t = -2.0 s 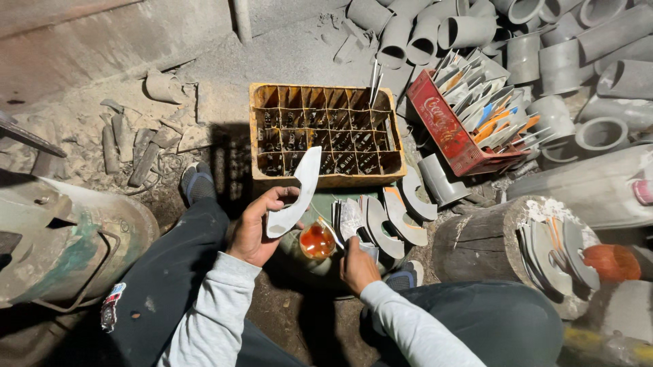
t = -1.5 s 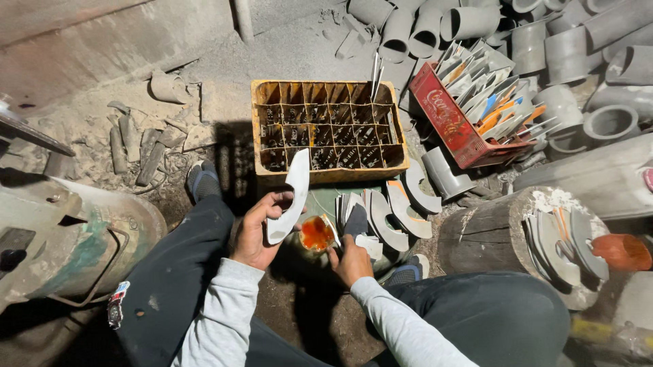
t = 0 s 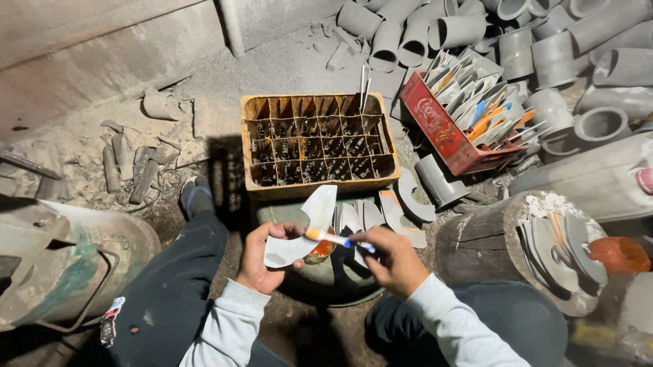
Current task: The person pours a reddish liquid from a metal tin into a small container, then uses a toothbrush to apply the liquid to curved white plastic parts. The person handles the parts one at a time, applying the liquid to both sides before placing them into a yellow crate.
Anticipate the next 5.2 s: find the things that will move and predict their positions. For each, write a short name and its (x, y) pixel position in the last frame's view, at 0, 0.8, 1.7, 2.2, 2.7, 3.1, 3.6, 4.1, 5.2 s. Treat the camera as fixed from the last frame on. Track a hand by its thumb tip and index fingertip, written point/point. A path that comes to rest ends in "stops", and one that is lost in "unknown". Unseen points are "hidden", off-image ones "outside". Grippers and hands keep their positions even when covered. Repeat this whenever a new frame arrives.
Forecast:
white curved plastic part: (309, 234) (315, 239) (320, 244) (318, 241) (310, 232) (321, 230) (309, 204) (338, 248) (288, 214)
blue and white toothbrush: (342, 241) (357, 238) (356, 218) (368, 205) (344, 238) (398, 201) (368, 215) (391, 210) (346, 242)
left hand: (278, 230)/(297, 230) (282, 235)/(294, 238) (289, 237)/(299, 242) (286, 236)/(297, 241) (281, 233)/(291, 236) (294, 233)/(306, 232) (288, 231)/(305, 207) (306, 243)/(340, 266) (274, 221)/(297, 216)
right hand: (373, 242)/(362, 226) (388, 241)/(375, 226) (385, 232)/(373, 214) (389, 223)/(379, 207) (374, 248)/(359, 232) (378, 228)/(371, 227) (353, 249)/(356, 258) (393, 240)/(396, 245) (365, 249)/(362, 243)

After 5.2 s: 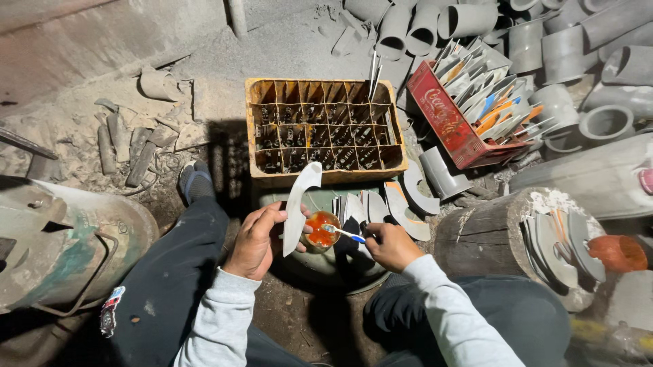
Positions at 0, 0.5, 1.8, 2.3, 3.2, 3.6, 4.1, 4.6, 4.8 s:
white curved plastic part: (294, 204) (292, 203) (327, 208) (316, 205) (321, 207) (337, 213) (369, 129) (367, 66) (365, 68)
blue and white toothbrush: (349, 234) (357, 244) (355, 212) (375, 198) (380, 202) (422, 181) (465, 162) (466, 160) (470, 156)
left hand: (280, 211)/(302, 207) (278, 208)/(302, 205) (305, 217)/(333, 215) (300, 214)/(326, 211) (299, 217)/(327, 216) (311, 226)/(340, 224) (344, 154)/(342, 135) (372, 110)/(376, 104) (370, 114)/(375, 107)
right hand: (368, 241)/(365, 236) (381, 251)/(373, 250) (377, 223)/(373, 211) (384, 216)/(379, 205) (399, 218)/(395, 207) (438, 207)/(430, 194) (466, 187)/(464, 181) (470, 184)/(469, 179) (472, 179)/(471, 173)

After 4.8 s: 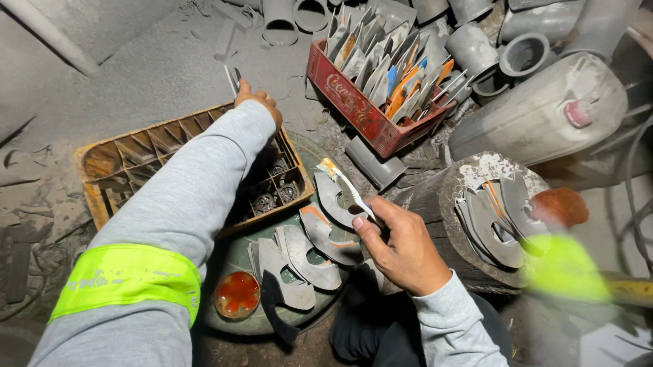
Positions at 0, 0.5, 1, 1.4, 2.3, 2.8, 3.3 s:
white curved plastic part: (239, 82) (242, 90) (245, 108) stops
blue and white toothbrush: (352, 190) (349, 184) (327, 203) (299, 221) (269, 268) (255, 286) (280, 303)
black curved plastic part: (270, 305) (270, 305) (270, 305) (275, 290) (189, 315) (156, 299) (155, 298)
left hand: (265, 131)/(272, 119) (273, 140)/(272, 132) (251, 272)/(245, 257) (288, 301)/(266, 304) (200, 340)/(211, 328) (163, 316)/(173, 293) (160, 312)/(171, 291)
right hand: (358, 221)/(359, 210) (351, 217)/(353, 207) (329, 237)/(333, 223) (307, 252)/(314, 240) (289, 281)/(287, 263) (277, 286)/(271, 275) (299, 305)/(300, 295)

